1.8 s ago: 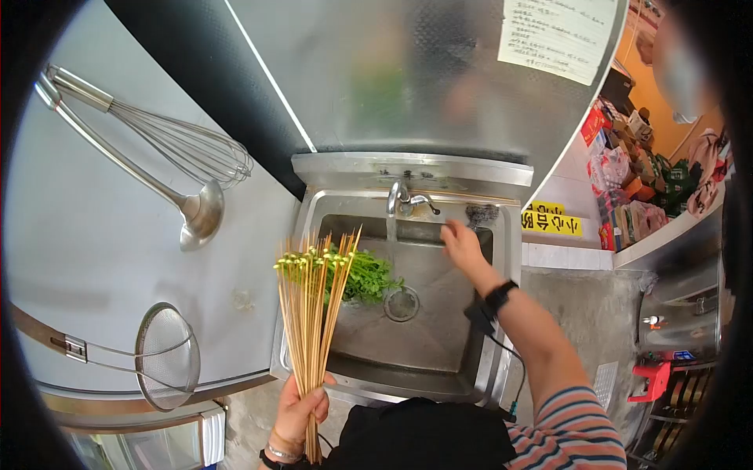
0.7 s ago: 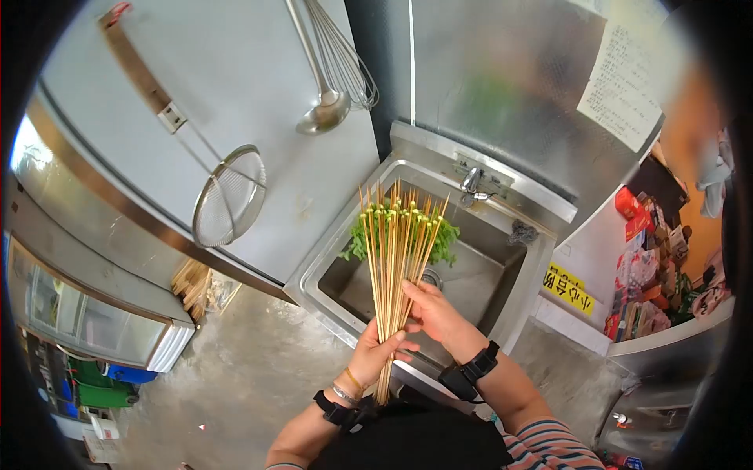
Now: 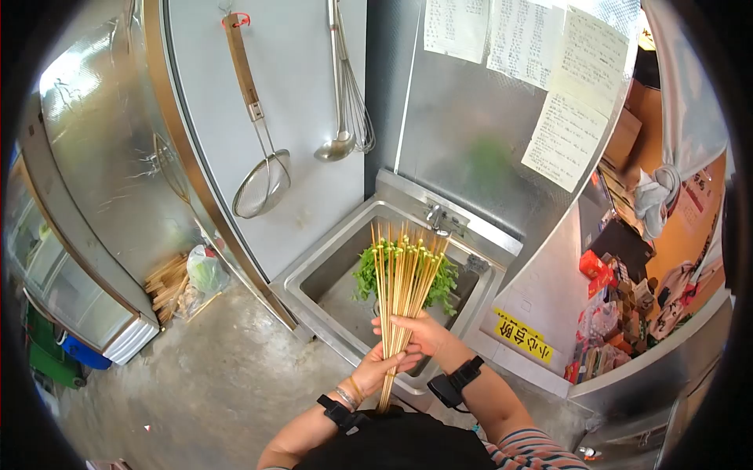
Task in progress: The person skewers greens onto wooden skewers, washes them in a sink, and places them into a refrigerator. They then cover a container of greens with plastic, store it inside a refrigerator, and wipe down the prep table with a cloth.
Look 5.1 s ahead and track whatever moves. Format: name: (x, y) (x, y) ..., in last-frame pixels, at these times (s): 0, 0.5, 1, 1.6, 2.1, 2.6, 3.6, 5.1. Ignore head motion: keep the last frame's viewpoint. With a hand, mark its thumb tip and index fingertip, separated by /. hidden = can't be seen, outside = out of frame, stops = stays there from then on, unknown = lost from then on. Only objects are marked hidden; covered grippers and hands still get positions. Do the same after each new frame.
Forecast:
bundle of wooden skewers with greens: (404, 276) (418, 270) (414, 266) (418, 264) (415, 265) (408, 266) (411, 266) (412, 256)
left hand: (402, 349)/(409, 335) (426, 328)/(431, 320) (427, 324)/(430, 316) (431, 324)/(435, 316) (426, 324)/(430, 316) (420, 325)/(425, 317) (420, 324)/(425, 320) (283, 446)/(284, 442)
right hand: (393, 314)/(381, 306) (479, 205)/(466, 226) (416, 192)/(406, 209) (387, 185)/(374, 206) (398, 175)/(388, 200) (409, 199)/(394, 222) (407, 204)/(389, 219) (433, 318)/(435, 323)

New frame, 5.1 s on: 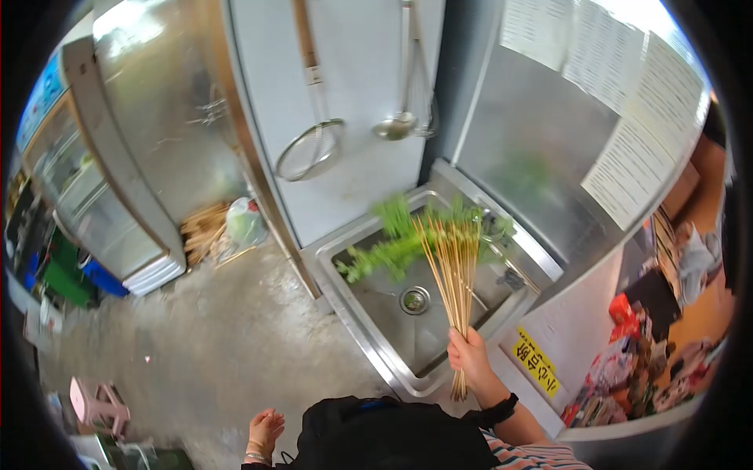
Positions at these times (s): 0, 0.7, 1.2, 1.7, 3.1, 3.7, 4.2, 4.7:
bundle of wooden skewers with greens: (449, 256) (437, 254) (450, 220) (298, 329) (39, 317) (34, 287) (33, 274) (45, 265)
glass refrigerator door: (88, 200) (88, 200) (88, 200) (88, 200) (88, 200) (88, 200) (80, 172) (88, 185)
left hand: (270, 410)/(272, 407) (275, 445)/(276, 443) (259, 456)/(261, 455) outside (44, 314)/(46, 313) (41, 286)/(41, 286) (39, 279)/(39, 278) (45, 281)/(46, 278)
right hand: (453, 326)/(454, 332) (461, 331)/(456, 336) (452, 342)/(451, 349) (291, 398)/(312, 384) (51, 330)/(52, 327) (59, 236)/(60, 228) (61, 229)/(65, 227) (61, 262)/(64, 263)

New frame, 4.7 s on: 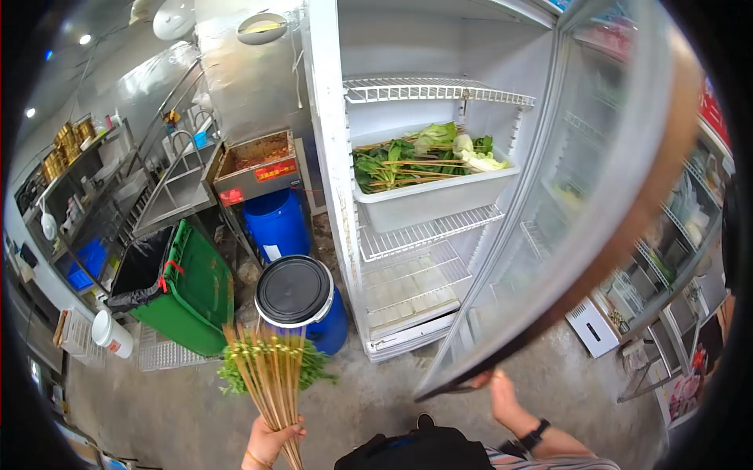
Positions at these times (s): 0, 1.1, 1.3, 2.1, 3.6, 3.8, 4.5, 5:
bundle of wooden skewers with greens: (269, 370) (470, 348) (460, 337) (497, 285) (446, 275) (443, 270) (432, 264) (436, 261)
glass refrigerator door: (571, 223) (568, 264) stops
left hand: (296, 425)/(292, 410) (427, 399)/(440, 389) (428, 380)/(435, 367) (434, 329)/(439, 303) (396, 277)/(396, 268) (395, 271)/(395, 261) (411, 269)/(412, 255) (367, 363)/(370, 362)
right hand: (491, 377)/(480, 376) (469, 303)/(447, 319) (494, 314)/(472, 325) (537, 295)/(523, 281) (456, 264)/(457, 258) (449, 255)/(451, 247) (443, 249)/(446, 244) (525, 396)/(523, 399)

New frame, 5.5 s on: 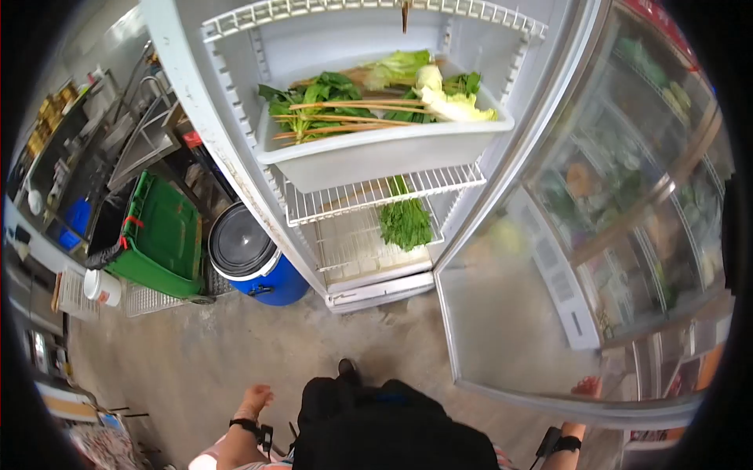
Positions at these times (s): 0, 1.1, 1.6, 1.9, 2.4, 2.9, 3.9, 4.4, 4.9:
glass refrigerator door: (594, 241) (494, 256) (292, 210) (242, 307) hidden hidden hidden hidden hidden
left hand: (269, 392)/(269, 389) (247, 452)/(246, 448) outside unknown
right hand: (604, 376)/(592, 376) (369, 379)/(370, 390) (276, 259)/(273, 254) unknown

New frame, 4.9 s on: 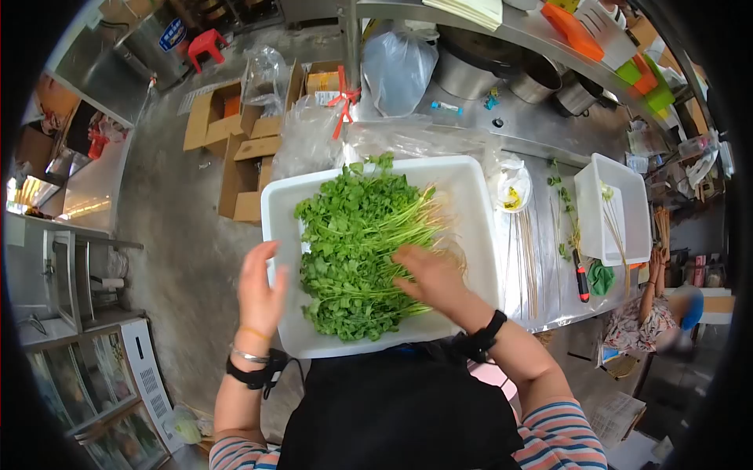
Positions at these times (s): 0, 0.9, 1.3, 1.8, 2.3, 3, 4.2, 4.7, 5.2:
clear plastic sheet: (406, 143) (406, 143) (406, 143) (406, 143) (429, 152) (376, 102) (375, 223) (366, 252) (378, 257)
left hand: (286, 266)/(276, 242) (396, 208)/(397, 192) (356, 219)/(346, 197) (357, 173)/(350, 153) (393, 165)/(388, 127) (191, 141)/(196, 137) (208, 299)/(215, 292) (256, 359)/(256, 355) (343, 351)/(338, 325)
right hand: (404, 279)/(396, 254) (389, 213)/(391, 193) (404, 186)/(410, 165) (482, 130)/(483, 127) (513, 185)/(510, 173) (566, 171)/(566, 167) (556, 272)/(551, 268) (505, 328)/(498, 322) (494, 321)/(495, 315)

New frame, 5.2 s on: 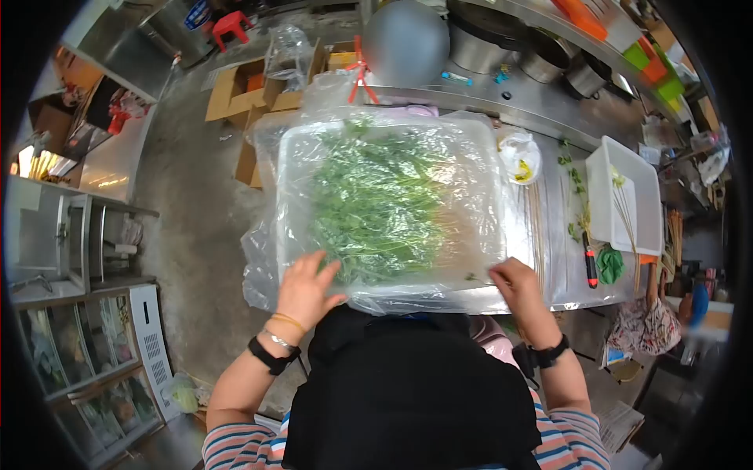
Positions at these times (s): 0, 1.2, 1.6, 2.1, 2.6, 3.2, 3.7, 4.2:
clear plastic sheet: (382, 206) (372, 205) (373, 201) (376, 181) (379, 191) (380, 182) (380, 201) (383, 201)
left hand: (339, 291)/(336, 261) (346, 277)/(344, 259) (347, 271)/(339, 257) (349, 148)/(346, 125) (353, 164)/(345, 143) (322, 199)/(306, 168) (339, 216)/(317, 186) (328, 229)/(321, 193)
right hand: (494, 272)/(495, 266) (439, 271)/(440, 266) (429, 265)/(431, 262) (416, 149)/(416, 127) (425, 150)/(432, 131) (468, 205)/(484, 179) (453, 205)/(468, 204) (458, 221)/(471, 205)

